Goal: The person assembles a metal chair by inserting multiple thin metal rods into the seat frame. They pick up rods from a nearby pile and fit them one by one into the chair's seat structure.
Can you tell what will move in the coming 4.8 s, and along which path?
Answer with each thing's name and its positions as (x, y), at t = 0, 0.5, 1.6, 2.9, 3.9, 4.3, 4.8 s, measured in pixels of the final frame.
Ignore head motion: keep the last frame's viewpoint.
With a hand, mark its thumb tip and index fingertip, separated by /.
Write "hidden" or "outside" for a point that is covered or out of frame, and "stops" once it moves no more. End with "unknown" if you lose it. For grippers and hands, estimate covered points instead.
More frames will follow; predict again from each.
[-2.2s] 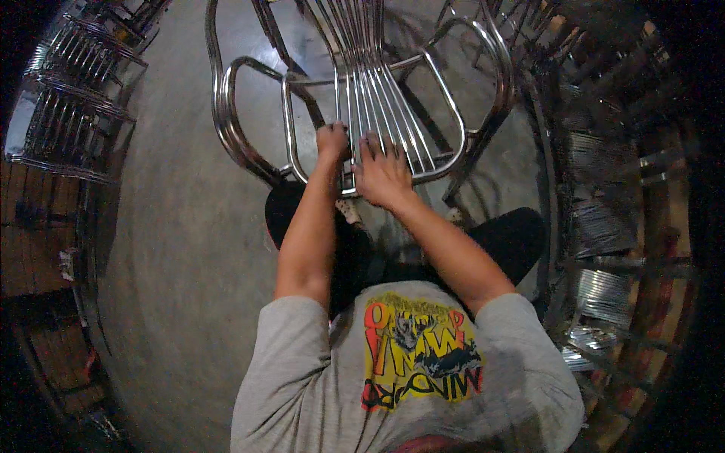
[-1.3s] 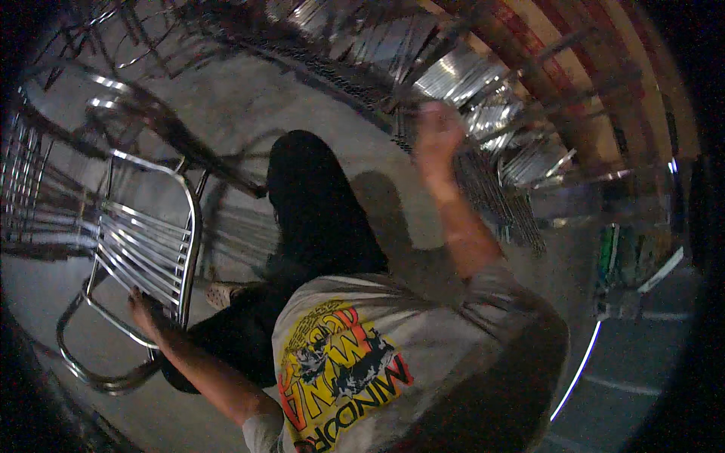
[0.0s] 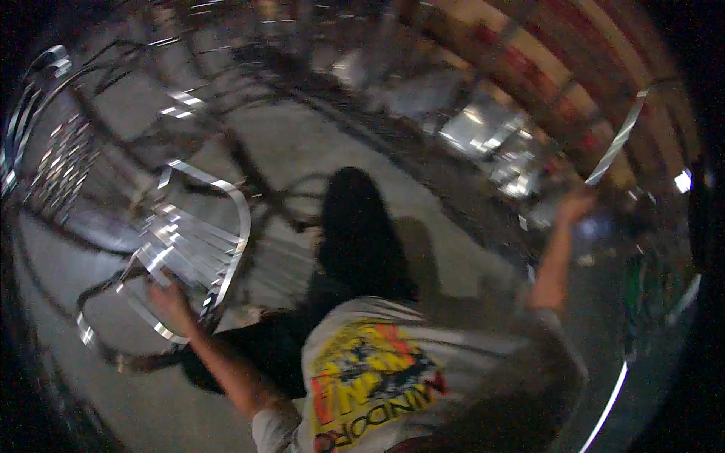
bent thin metal rod: (630, 119) (153, 127) (153, 174) (155, 186) (155, 198) stops
left hand: (169, 268)/(150, 277) (156, 249)/(80, 239) (201, 219)/(191, 212) (202, 219)/(191, 212) (201, 222)/(181, 215) (200, 222)/(179, 216) (187, 230)/(172, 221)
right hand: (580, 185)/(590, 189) (521, 59)/(536, 36) (262, 212)/(267, 211) (244, 210)/(255, 210) (217, 225)/(224, 209) (226, 227)/(235, 217) (488, 174)/(485, 175)

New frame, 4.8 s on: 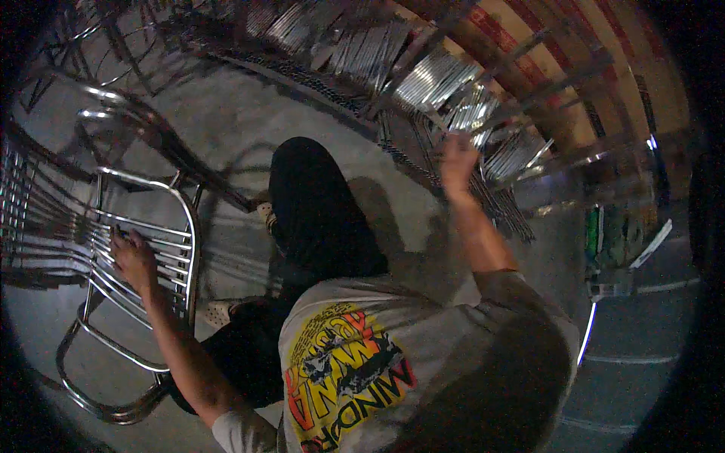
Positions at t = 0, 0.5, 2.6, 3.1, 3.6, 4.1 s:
left hand: (132, 235)/(115, 229) (122, 237)/(109, 233) (123, 268)/(133, 271) (122, 275)/(129, 276) (144, 319)/(152, 318) (130, 310)/(140, 308)
right hand: (448, 134)/(444, 135) (461, 194)/(467, 194) (199, 301)/(203, 287) (188, 308)/(194, 302) (181, 342)/(175, 326) (174, 320)/(148, 303)

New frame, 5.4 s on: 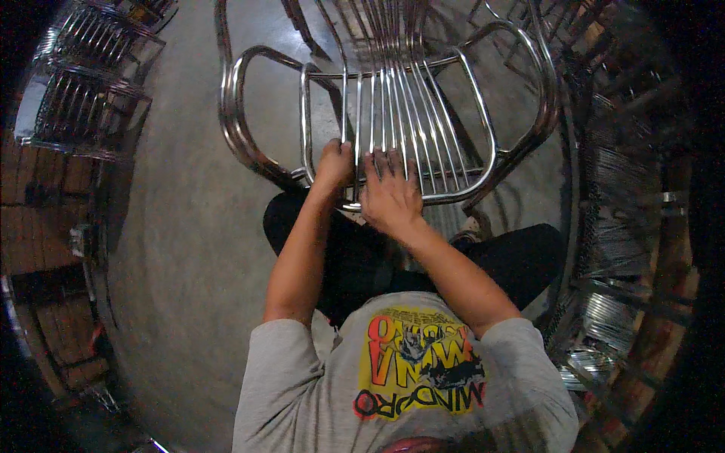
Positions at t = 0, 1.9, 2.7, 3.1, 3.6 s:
bent thin metal rod: hidden (511, 419) (544, 442) hidden (613, 136)
left hand: (347, 144)/(341, 139) (285, 139)/(289, 120) (327, 112)/(335, 96) (392, 108)/(407, 92) (518, 141)/(535, 91)
right hand: (367, 187)/(371, 154) (485, 426)/(490, 430) (510, 444)/(505, 442) outside (590, 332)/(604, 318)

